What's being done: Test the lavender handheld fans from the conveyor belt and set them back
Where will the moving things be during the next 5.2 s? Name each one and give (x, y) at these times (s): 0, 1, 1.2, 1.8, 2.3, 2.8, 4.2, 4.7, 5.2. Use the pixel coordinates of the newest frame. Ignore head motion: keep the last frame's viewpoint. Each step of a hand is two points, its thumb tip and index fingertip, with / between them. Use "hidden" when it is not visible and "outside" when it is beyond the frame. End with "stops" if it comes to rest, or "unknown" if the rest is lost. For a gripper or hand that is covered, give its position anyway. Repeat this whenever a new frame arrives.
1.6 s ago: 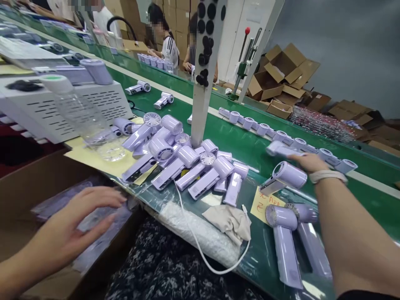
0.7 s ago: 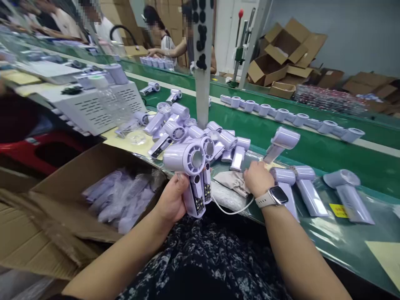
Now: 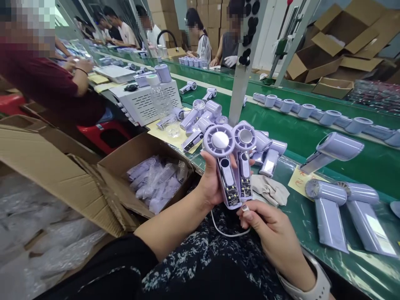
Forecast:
lavender handheld fan: (224, 160) (219, 159) (230, 158) (232, 160) (230, 173) (238, 179) (240, 173) (234, 174) (234, 175)
lavender handheld fan: (244, 156) (243, 155) (254, 156) (253, 149) (304, 186) (274, 191) (294, 198) (285, 201) (278, 201)
white charging cable: (228, 234) (229, 230) (236, 236) (255, 214) (255, 214) (255, 214) (255, 214) hidden hidden
left hand: (206, 150)/(234, 169) (204, 145)/(231, 167) (215, 142)/(239, 166) (234, 165)/(243, 162) (242, 201)/(245, 176) (249, 205)/(244, 183) (248, 193)/(246, 177) (242, 198)/(241, 177) (242, 198)/(238, 181)
right hand: (240, 208)/(238, 220) (243, 200)/(243, 223) (251, 197)/(248, 217) (286, 185)/(281, 173) (287, 202)/(278, 192) (265, 204)/(261, 193) (287, 210)/(277, 200) (279, 209)/(268, 202) (273, 209)/(263, 205)

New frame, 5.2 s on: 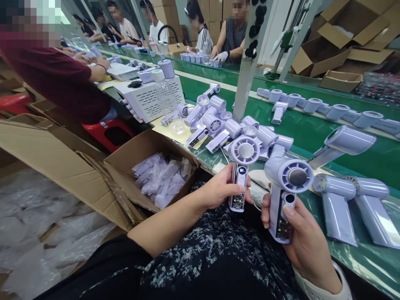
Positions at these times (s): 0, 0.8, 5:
lavender handheld fan: (241, 169) (247, 181) hidden
left hand: (250, 191)/(245, 175) (243, 174)/(244, 173) (385, 4)/(359, 27)
right hand: (282, 201)/(270, 198) (290, 195)/(271, 193) (307, 138)/(307, 135)

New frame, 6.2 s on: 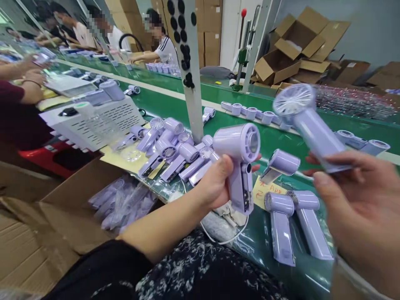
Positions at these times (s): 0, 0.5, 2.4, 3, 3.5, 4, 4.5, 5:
lavender handheld fan: (239, 163) (207, 161) (191, 140) (233, 174) (230, 172) (223, 176) (231, 180) (231, 185)
lavender handheld fan: (309, 123) (226, 159) (265, 190) (267, 193) (263, 195) (265, 205) (265, 201) (266, 202)
left hand: (230, 154)/(250, 149) (189, 148)/(219, 161) (202, 146)/(207, 147) (239, 205)/(239, 179) (240, 198)/(234, 179) (233, 191)/(230, 180) (239, 198)/(235, 185) (239, 196)/(231, 181)
right hand: (312, 178)/(319, 160) (243, 197)/(241, 197) (248, 212)/(253, 196) (255, 210)/(253, 193) (258, 210)/(250, 201) (261, 212)/(250, 208) (261, 207)/(252, 205) (273, 201)/(253, 206)

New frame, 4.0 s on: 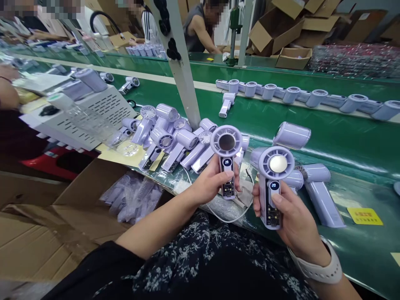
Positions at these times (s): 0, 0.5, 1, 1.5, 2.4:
lavender handheld fan: (226, 157) (235, 160) (235, 166) (246, 173) (251, 184)
lavender handheld fan: (274, 181) (274, 177) (274, 177) (282, 182) (285, 190)
left hand: (238, 170)/(234, 160) (246, 177)/(239, 164) (245, 174)/(235, 161) (247, 190)/(250, 171) (248, 198)/(241, 178)
right hand: (270, 188)/(257, 185) (269, 184)/(260, 183) (283, 176)/(261, 183) (292, 179)/(271, 180) (292, 180)/(279, 176)

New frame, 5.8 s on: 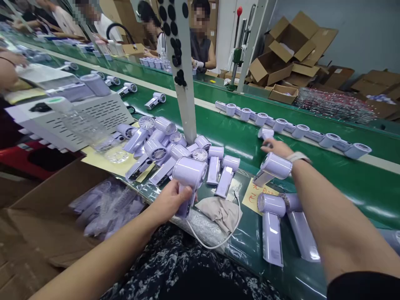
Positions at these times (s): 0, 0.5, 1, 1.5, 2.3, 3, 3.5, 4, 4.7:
lavender handheld fan: (188, 182) (214, 177) (196, 176) (196, 183) (199, 187) (217, 195) (212, 184) (223, 191) (215, 192)
lavender handheld fan: hidden (256, 154) (217, 170) (219, 170) (221, 174) (244, 194) (252, 204) (255, 211) (251, 221)
white charging cable: (209, 247) (209, 247) (216, 247) (206, 274) (209, 267) (214, 247) stops
left hand: (198, 191)/(195, 191) (200, 174)/(234, 163) (181, 169)/(211, 177) (173, 180)/(212, 188) (171, 186)/(212, 193) (209, 207)/(219, 200) (222, 218)/(221, 187) (229, 222)/(227, 198) (223, 209)/(225, 192)

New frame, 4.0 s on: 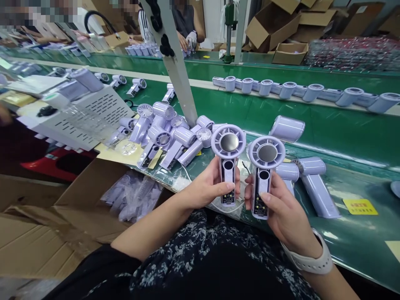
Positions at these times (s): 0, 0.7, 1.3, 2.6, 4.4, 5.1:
lavender handheld fan: (228, 159) (220, 162) (217, 157) (234, 174) hidden (212, 164)
lavender handheld fan: (264, 172) (260, 182) (260, 176) (281, 184) hidden hidden
left hand: (238, 186)/(234, 166) (230, 176)/(231, 162) (227, 171)/(227, 157) (233, 180)/(249, 179) unknown
right hand: (258, 187)/(252, 174) (258, 186)/(248, 186) (259, 184)/(249, 186) (283, 174)/(269, 186) unknown

